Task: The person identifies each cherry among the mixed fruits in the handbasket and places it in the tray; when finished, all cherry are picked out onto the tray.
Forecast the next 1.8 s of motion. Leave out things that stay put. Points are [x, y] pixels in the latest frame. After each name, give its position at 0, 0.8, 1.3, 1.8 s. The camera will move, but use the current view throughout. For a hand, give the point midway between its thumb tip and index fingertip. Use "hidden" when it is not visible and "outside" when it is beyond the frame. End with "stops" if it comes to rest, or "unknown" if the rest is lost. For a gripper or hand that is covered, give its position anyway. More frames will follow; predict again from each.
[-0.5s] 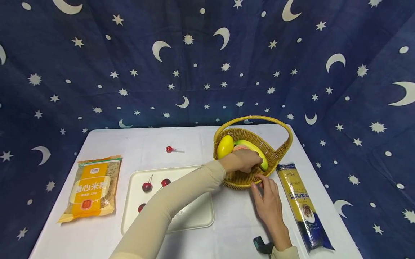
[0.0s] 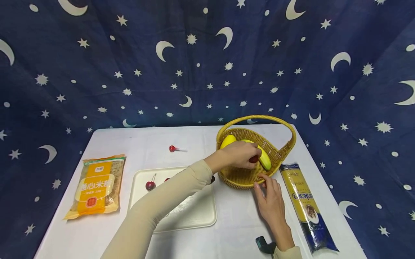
dark red cherry: [254, 158] [233, 160] [198, 181] [185, 204]
left hand: [258, 163] [238, 164] [203, 183] [189, 205]

